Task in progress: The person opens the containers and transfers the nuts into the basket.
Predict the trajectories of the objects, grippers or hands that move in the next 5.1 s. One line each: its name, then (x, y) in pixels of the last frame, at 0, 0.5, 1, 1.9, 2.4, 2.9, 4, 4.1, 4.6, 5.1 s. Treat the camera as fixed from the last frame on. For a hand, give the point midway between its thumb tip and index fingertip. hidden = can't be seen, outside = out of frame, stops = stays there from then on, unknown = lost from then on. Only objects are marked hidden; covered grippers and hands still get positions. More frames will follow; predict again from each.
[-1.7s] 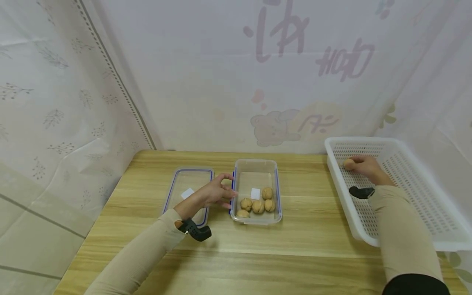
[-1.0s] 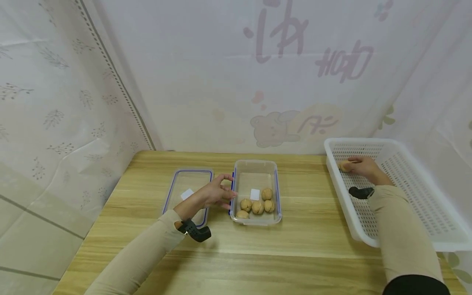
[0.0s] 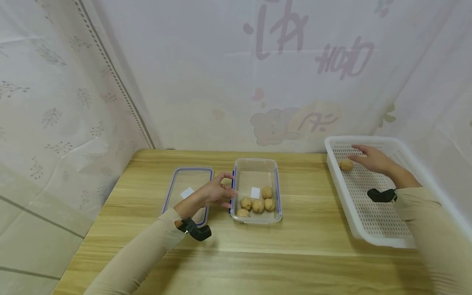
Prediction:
right hand: (347, 151) (338, 148) (321, 149) (285, 161) (267, 169) (252, 177) (236, 194) (236, 196) (237, 203) (238, 207)

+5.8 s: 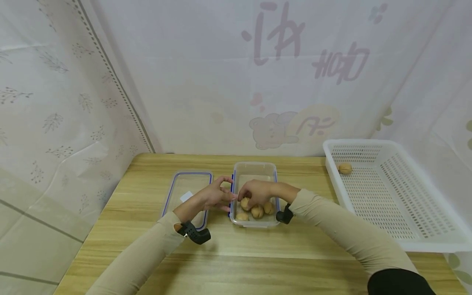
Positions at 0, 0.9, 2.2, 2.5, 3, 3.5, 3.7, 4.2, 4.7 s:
walnut: (246, 203) (252, 181) (314, 141) (330, 139) (351, 143) (358, 154) (360, 159) (359, 169) (355, 168)
right hand: (238, 205) (243, 182) (309, 138) (326, 137) (348, 140) (354, 152) (358, 156) (356, 165) (351, 163)

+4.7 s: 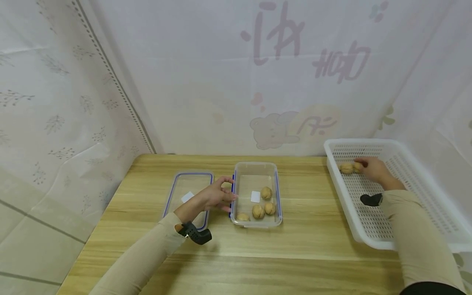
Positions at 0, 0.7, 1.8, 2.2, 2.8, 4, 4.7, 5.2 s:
right hand: (353, 163) (353, 161) (350, 156) (340, 154) (320, 155) (263, 173) (242, 199) (237, 215)

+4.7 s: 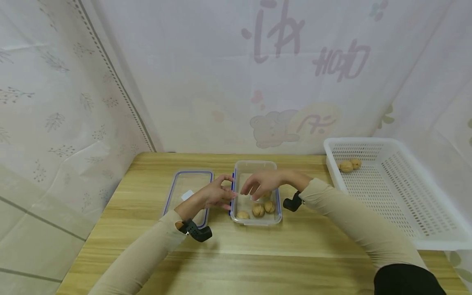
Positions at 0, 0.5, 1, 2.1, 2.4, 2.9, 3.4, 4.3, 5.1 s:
walnut: (243, 216) (243, 216) (243, 215) (247, 209) (251, 197) (260, 173) (280, 154) (336, 131) (357, 137)
right hand: (242, 197) (237, 213) (237, 220) (240, 210) (244, 197) (253, 173) (274, 153) (333, 130) (353, 136)

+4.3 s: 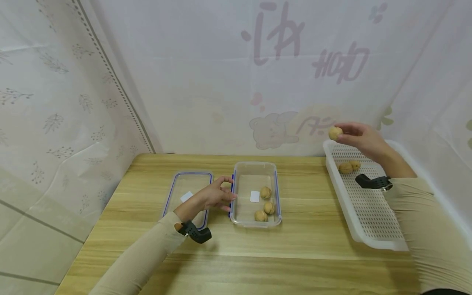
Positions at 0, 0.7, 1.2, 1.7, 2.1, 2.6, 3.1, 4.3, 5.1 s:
walnut: (336, 133) (356, 139) (363, 149) (370, 159) (368, 165) (365, 167) hidden (365, 166) (365, 166)
right hand: (332, 132) (353, 138) unknown

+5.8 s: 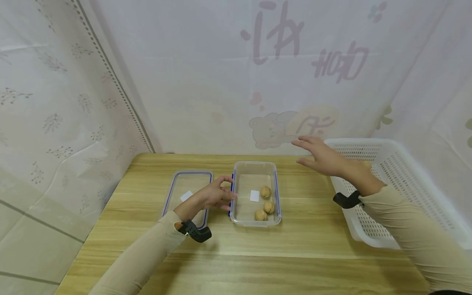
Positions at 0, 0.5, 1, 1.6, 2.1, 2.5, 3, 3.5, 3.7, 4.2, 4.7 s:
walnut: (260, 216) (260, 216) (260, 216) (260, 216) (260, 216) (261, 215) (260, 216) (257, 213) (257, 211) (262, 200) (275, 179)
right hand: (290, 152) (268, 164) (251, 180) (247, 203) (252, 217) (256, 217) (256, 221) (252, 218) (251, 215) (255, 202) (269, 182)

